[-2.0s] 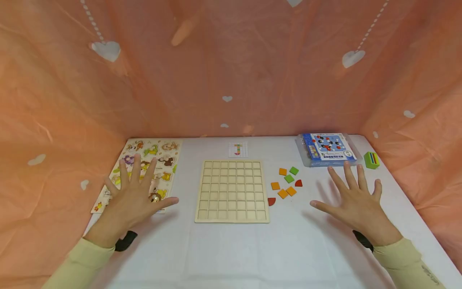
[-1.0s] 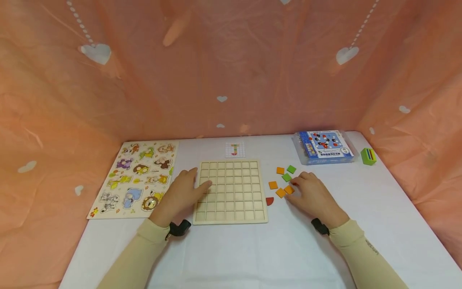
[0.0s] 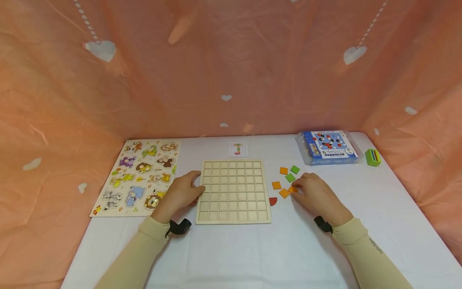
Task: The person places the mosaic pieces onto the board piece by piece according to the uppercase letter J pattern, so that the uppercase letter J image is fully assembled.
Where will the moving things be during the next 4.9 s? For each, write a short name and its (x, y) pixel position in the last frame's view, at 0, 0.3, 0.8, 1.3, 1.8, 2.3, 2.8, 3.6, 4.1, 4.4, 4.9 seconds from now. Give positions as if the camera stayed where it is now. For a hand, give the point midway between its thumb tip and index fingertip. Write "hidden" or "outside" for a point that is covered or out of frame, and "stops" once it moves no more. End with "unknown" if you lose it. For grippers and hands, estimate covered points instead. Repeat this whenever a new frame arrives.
orange square tile: (292, 189) (292, 189) (291, 186) (257, 175) (229, 171) (224, 172) stops
right hand: (290, 191) (291, 191) (288, 189) (256, 176) (227, 172) (220, 173) (220, 173) (275, 170) (292, 170) stops

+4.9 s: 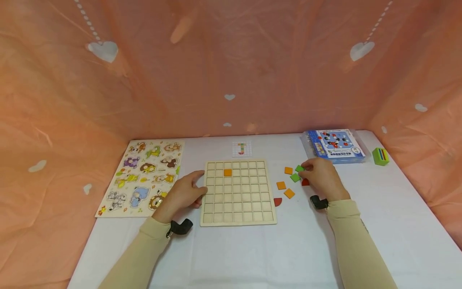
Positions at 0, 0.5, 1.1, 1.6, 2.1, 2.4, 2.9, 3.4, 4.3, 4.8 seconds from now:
green square tile: (300, 169) (299, 169) (287, 169) (250, 167) (237, 170) stops
right hand: (297, 172) (298, 172) (286, 171) (249, 168) (235, 172) (234, 171) (234, 172) (233, 172) (252, 168) (290, 169)

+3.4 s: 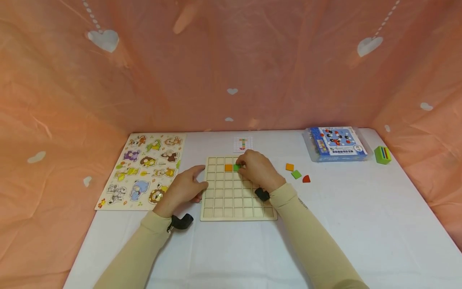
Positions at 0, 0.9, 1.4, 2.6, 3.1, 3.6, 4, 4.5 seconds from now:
orange square tile: (289, 167) (289, 167) (289, 167) (289, 166) (289, 166) (260, 166) (247, 167) (245, 167)
right hand: (234, 168) (254, 164) (291, 166) (287, 168) (287, 168) (256, 166) (243, 168) (241, 168)

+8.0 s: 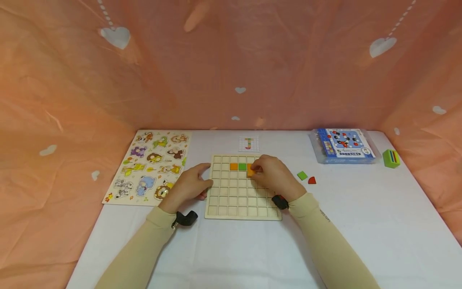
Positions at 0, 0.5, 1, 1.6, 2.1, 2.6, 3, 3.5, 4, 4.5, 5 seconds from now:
orange square tile: (250, 173) (242, 173) stops
green square tile: (302, 175) (302, 175) (302, 175) (302, 175) (302, 175) (302, 175) (302, 175) (302, 174) (302, 174) (302, 173) (277, 174)
right hand: (248, 173) (240, 174) (240, 174) (240, 174) (241, 175) (246, 174) (282, 171) (303, 174) (301, 177) (302, 177) (277, 175)

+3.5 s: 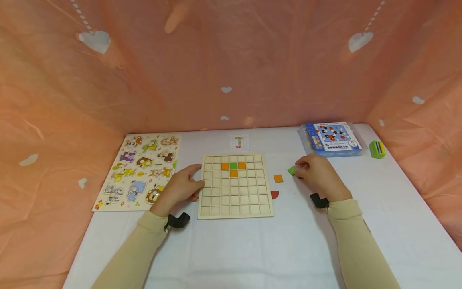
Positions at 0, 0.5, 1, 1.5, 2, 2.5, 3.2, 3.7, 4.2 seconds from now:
green square tile: (292, 170) (292, 170) (292, 169) (268, 171) (237, 179) (234, 181) stops
right hand: (293, 170) (291, 173) (293, 172) (267, 172) (237, 180) (234, 182) (233, 182) (237, 179) (269, 175)

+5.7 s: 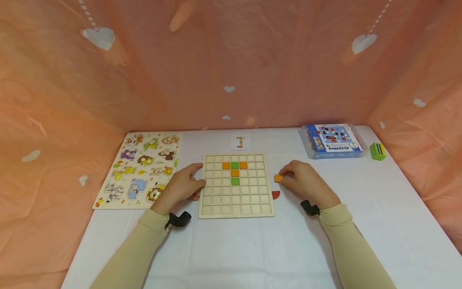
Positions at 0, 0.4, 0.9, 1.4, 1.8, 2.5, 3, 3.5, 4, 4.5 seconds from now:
orange square tile: (278, 177) (266, 179) (239, 188) (237, 188) stops
right hand: (277, 179) (264, 181) (238, 189) (236, 191) (235, 191) (236, 191) (242, 185) (275, 189) (274, 196) (275, 194)

